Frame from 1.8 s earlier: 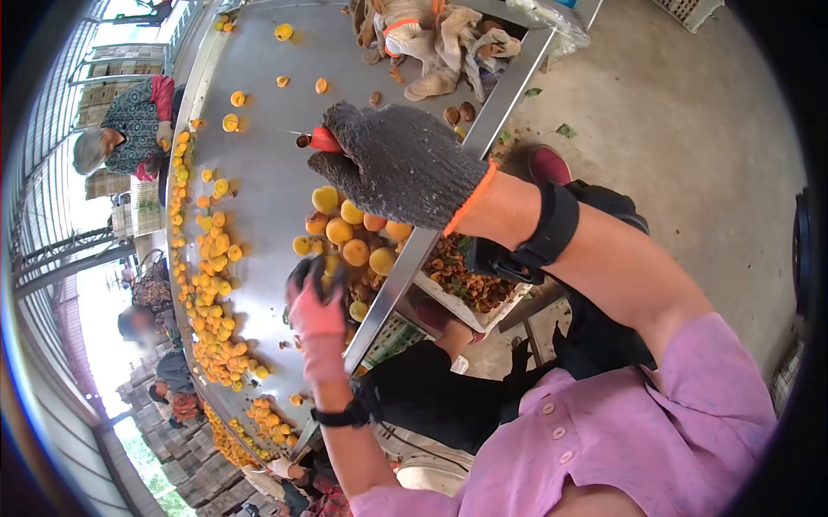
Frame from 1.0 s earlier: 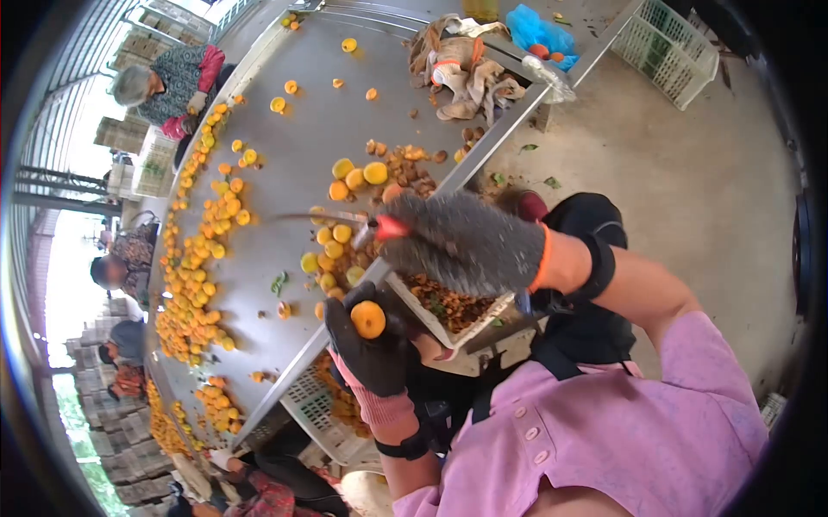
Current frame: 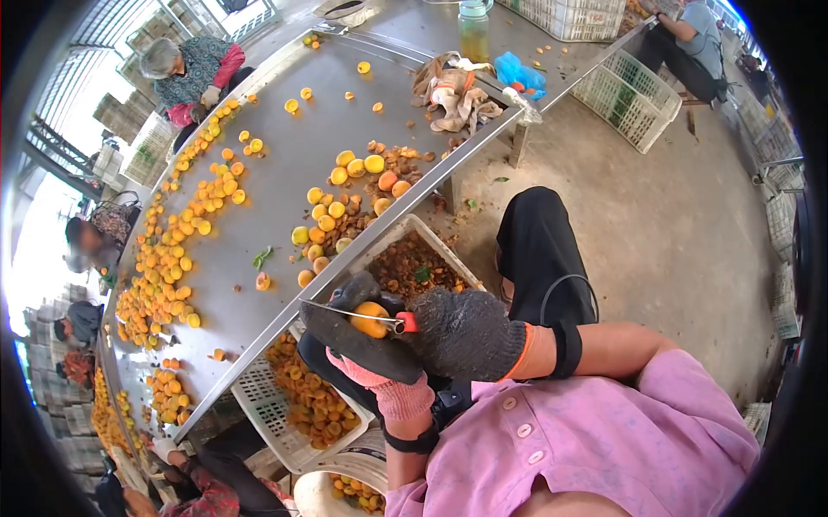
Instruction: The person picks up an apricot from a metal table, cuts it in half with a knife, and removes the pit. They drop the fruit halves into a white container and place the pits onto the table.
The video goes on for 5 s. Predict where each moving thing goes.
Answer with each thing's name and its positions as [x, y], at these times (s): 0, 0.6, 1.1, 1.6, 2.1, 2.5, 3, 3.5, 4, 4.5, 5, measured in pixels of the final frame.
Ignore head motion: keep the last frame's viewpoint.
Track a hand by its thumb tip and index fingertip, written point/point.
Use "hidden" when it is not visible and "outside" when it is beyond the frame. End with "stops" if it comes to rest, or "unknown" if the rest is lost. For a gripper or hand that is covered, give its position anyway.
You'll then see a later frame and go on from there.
red-handled curved knife: [396, 322] [411, 286] [430, 243] [436, 243] [419, 248] [420, 261] [456, 227] [433, 233] [459, 180] [486, 250] [477, 224]
orange apricot: [370, 319] [362, 261] [418, 210] [411, 219] [394, 230] [383, 244] [367, 266] [409, 279] [360, 276] [371, 279] [366, 240]
left hand: [311, 317]/[352, 279] [288, 253]/[346, 232] [362, 197]/[400, 186] [422, 232]/[387, 203] [414, 244]/[372, 204] [388, 254]/[369, 233] [385, 268]/[369, 250] [444, 301]/[434, 267] [328, 261]/[362, 241] [332, 267]/[365, 251] [368, 228]/[359, 218]
right hand: [411, 341]/[412, 328] [423, 315]/[427, 297] [450, 292]/[437, 263] [446, 291]/[438, 275] [442, 270]/[431, 254] [446, 272]/[435, 254] [475, 268]/[462, 237] [434, 262]/[423, 252] [430, 214]/[427, 200] [440, 271]/[433, 255] [440, 244]/[436, 237]

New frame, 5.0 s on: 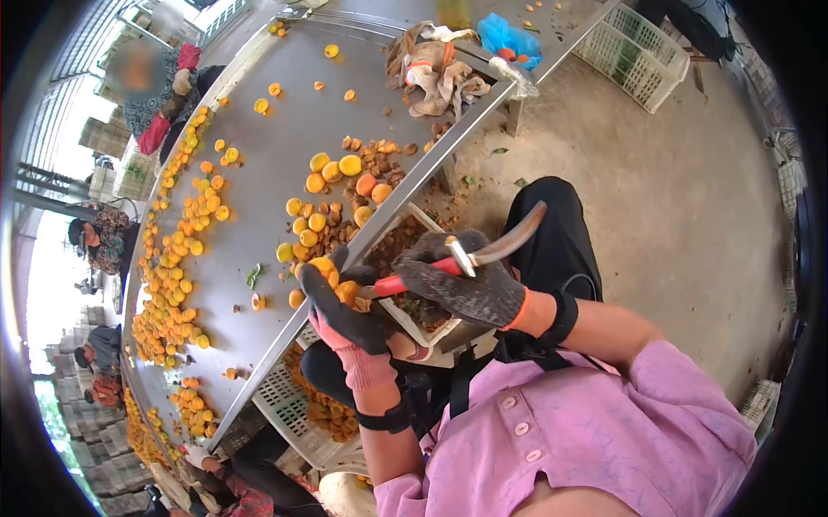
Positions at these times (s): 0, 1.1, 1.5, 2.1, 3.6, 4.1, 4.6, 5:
red-handled curved knife: [455, 264] [382, 85] [421, 112] [401, 160] [376, 361] [391, 307] [422, 273] [412, 288]
red-blushed apricot: [366, 185] [366, 185] [376, 175] [320, 252] [314, 366] [362, 300] [392, 260] [365, 287]
left hand: [334, 274]/[327, 256] [282, 266]/[267, 253] [371, 189]/[368, 165] [284, 239]/[319, 222] [252, 372]/[295, 311] [340, 294]/[353, 272] [390, 282]/[366, 243] [377, 305]/[348, 267]
right hand: [412, 295]/[408, 285] [383, 109]/[398, 117] [415, 126]/[430, 127] [409, 198]/[402, 176] [387, 395]/[389, 367] [418, 346]/[409, 321] [451, 331]/[433, 300] [436, 341]/[442, 301]

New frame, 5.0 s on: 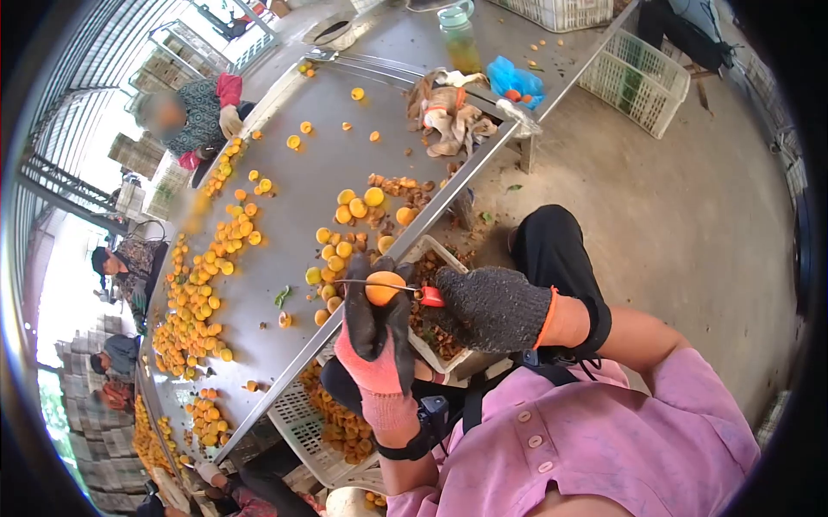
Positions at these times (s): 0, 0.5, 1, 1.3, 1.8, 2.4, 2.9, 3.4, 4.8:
red-handled curved knife: [422, 293] [316, 286] [330, 196] [334, 184] [355, 209] [366, 207] [369, 195] [370, 190] hidden
red-blushed apricot: [383, 288] [247, 288] [296, 199] [290, 195] [292, 208] [310, 203] [326, 205] [326, 201] hidden
left hand: [392, 304]/[370, 273] [257, 297]/[272, 274] [332, 237]/[322, 213] [307, 217]/[320, 207] [299, 227]/[317, 219] [327, 223]/[329, 215] [334, 225]/[340, 220] [345, 228]/[339, 217] [316, 218]/[332, 217]
right hand: [441, 338]/[447, 306] [339, 301]/[341, 284] [323, 217]/[325, 214] [327, 199]/[328, 199] [333, 224]/[334, 212] [346, 223]/[342, 212] [346, 212]/[348, 211] [348, 209]/[354, 206] [351, 218]/[341, 206]

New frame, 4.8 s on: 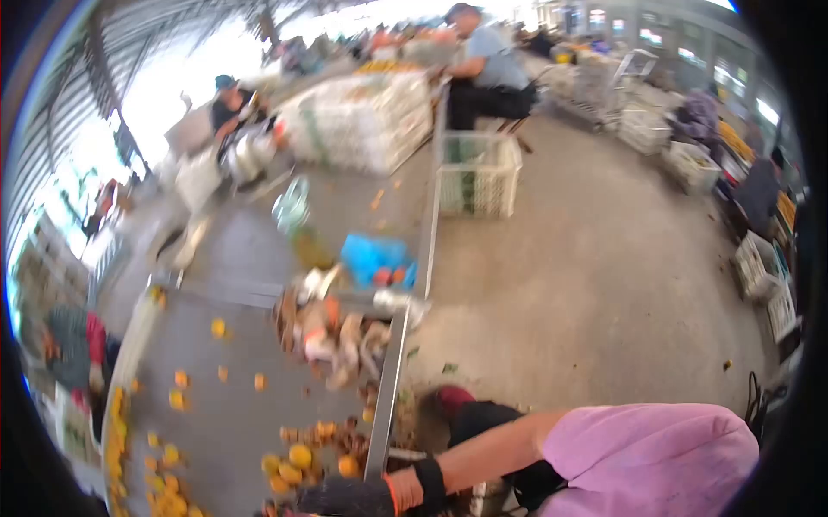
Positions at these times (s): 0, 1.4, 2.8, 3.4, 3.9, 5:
red-handled curved knife: hidden hidden [300, 388] [306, 376] [301, 404] outside

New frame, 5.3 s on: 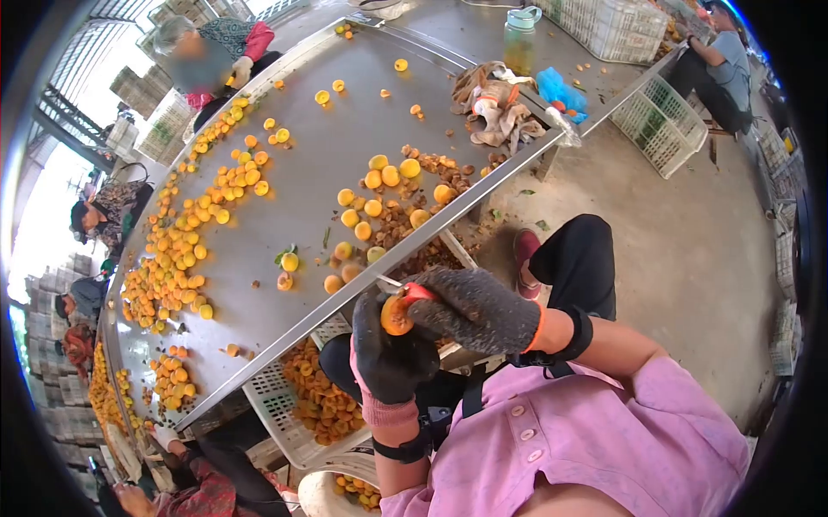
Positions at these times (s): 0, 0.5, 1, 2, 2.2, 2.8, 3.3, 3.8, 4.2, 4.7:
red-handled curved knife: [411, 292] [479, 272] [456, 259] [496, 251] [479, 266] [439, 315] [454, 189] [488, 110] [508, 91] [439, 142]
blemished orange apricot: [396, 315] [313, 385] hidden hidden hidden hidden hidden hidden hidden hidden
small yellow-green apricot: [290, 261] [290, 261] [290, 261] [239, 372] [252, 451] outside hidden hidden hidden hidden
small damaged apricot: [285, 280] [285, 280] [285, 280] [263, 379] [276, 453] [348, 508] hidden hidden hidden hidden
large yellow apricot: [378, 163] [378, 163] [378, 163] [378, 163] [378, 163] [378, 163] [378, 163] [378, 163] [376, 157] [360, 188]
left hand: [409, 328]/[376, 287] [288, 391]/[318, 367] [283, 461]/[278, 465] [222, 372]/[250, 352] [236, 456]/[257, 433] outside/[337, 504] [264, 454]/[279, 445] [370, 183]/[354, 168] [390, 187]/[372, 161] [378, 180]/[369, 164]
right hand: [424, 322]/[412, 293] [493, 293]/[472, 278] [466, 281]/[459, 265] [498, 267]/[503, 262] [481, 282]/[486, 274] [453, 329]/[445, 322] [460, 202]/[448, 224] [484, 111]/[476, 122] [501, 94]/[496, 104] [443, 155]/[442, 154]

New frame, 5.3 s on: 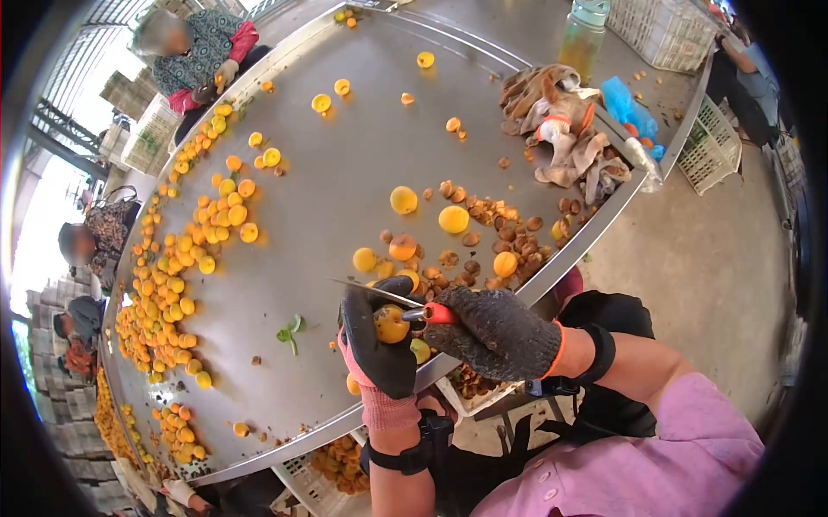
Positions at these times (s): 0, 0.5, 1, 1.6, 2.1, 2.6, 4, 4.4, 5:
red-handled curved knife: [430, 313] [416, 346] [414, 349] [425, 337] [445, 302] [456, 289] [478, 286] [447, 320] [507, 215]
large yellow apricot: [391, 323] [387, 347] [360, 337] [384, 322] [416, 286] [424, 273] hidden hidden [471, 300]
left hand: [405, 308]/[389, 284] [320, 339]/[371, 306] [287, 334]/[345, 303] [304, 314]/[378, 282] [376, 301]/[402, 272] [421, 281]/[418, 271] [479, 329]/[469, 293] [466, 302]/[454, 275] [466, 309]/[451, 267]
right hand: [432, 342]/[437, 312] [430, 373]/[430, 347] [421, 386]/[409, 376] [438, 381]/[426, 353] [457, 332]/[456, 308] [474, 321]/[463, 304] [473, 336]/[465, 288] [466, 344]/[438, 309] [490, 268]/[469, 260]

